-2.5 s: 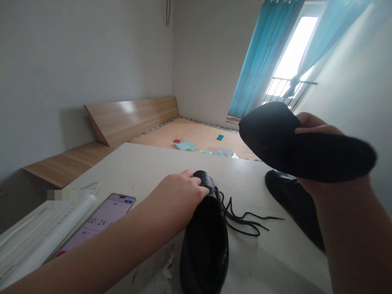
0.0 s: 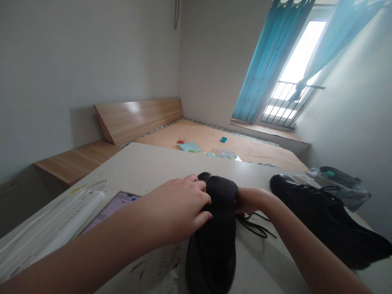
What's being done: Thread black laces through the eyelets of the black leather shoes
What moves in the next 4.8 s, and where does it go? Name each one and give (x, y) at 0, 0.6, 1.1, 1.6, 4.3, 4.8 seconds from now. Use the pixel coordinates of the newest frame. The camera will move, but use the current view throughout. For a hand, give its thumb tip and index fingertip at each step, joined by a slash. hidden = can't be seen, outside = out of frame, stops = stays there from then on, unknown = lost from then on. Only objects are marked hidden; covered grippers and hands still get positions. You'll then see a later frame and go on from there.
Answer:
black leather shoe: (207, 245) (207, 242) (207, 237) (211, 241) (149, 150) (149, 150)
black leather shoe: (326, 219) (326, 219) (326, 219) (326, 219) (311, 211) (290, 238)
black insole: (219, 225) (221, 234) (223, 232) (223, 232) hidden hidden
black shoelace: hidden (232, 174) (204, 200) hidden hidden hidden
black shoelace: (315, 190) (315, 190) (315, 190) (315, 190) (327, 194) (290, 205)
left hand: (210, 214)/(208, 212) (214, 201)/(219, 208) (193, 198)/(190, 209) (215, 202)/(215, 206) outside/(253, 269) (214, 279)/(224, 233)

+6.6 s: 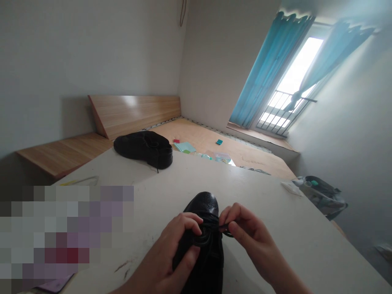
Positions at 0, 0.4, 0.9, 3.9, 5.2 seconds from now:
black leather shoe: (206, 243) (206, 251) (210, 242) (206, 234) (207, 234)
black shoelace: (217, 229) (229, 222) (222, 227) (212, 225) (214, 225)
left hand: (193, 243)/(199, 237) (193, 252)/(210, 227) (202, 258)/(208, 251) (206, 256)/(206, 240) (183, 211)/(187, 214)
right hand: (229, 221)/(228, 229) (281, 204)/(276, 206) (232, 215)/(224, 221) (221, 222)/(215, 219) (233, 210)/(221, 224)

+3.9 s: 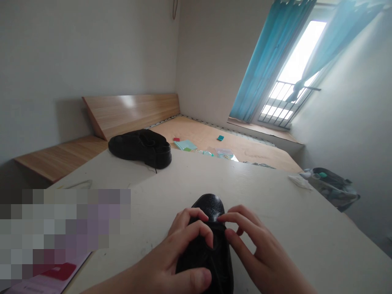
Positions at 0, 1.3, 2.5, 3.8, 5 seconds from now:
black leather shoe: (208, 247) (209, 247) (209, 250) (207, 255) hidden
black shoelace: (216, 233) (217, 234) (223, 244) (242, 218) (248, 243)
left hand: (209, 275)/(208, 253) (179, 219)/(185, 222) (204, 262)/(212, 237) (185, 262)/(206, 225) unknown
right hand: (226, 229)/(219, 226) (240, 214)/(226, 230) (236, 280)/outside (275, 204)/(265, 214) (229, 291)/(217, 228)

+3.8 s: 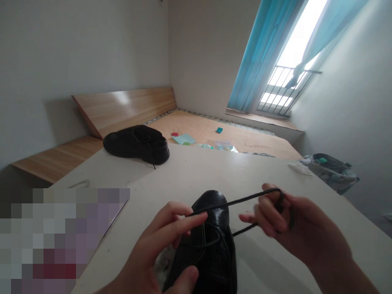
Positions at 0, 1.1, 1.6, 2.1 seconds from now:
black shoelace: (242, 208) (248, 234) (269, 258) (245, 237)
right hand: (276, 192)/(266, 203) (230, 282)/(215, 221) outside/(199, 282) (244, 235)/(242, 231)

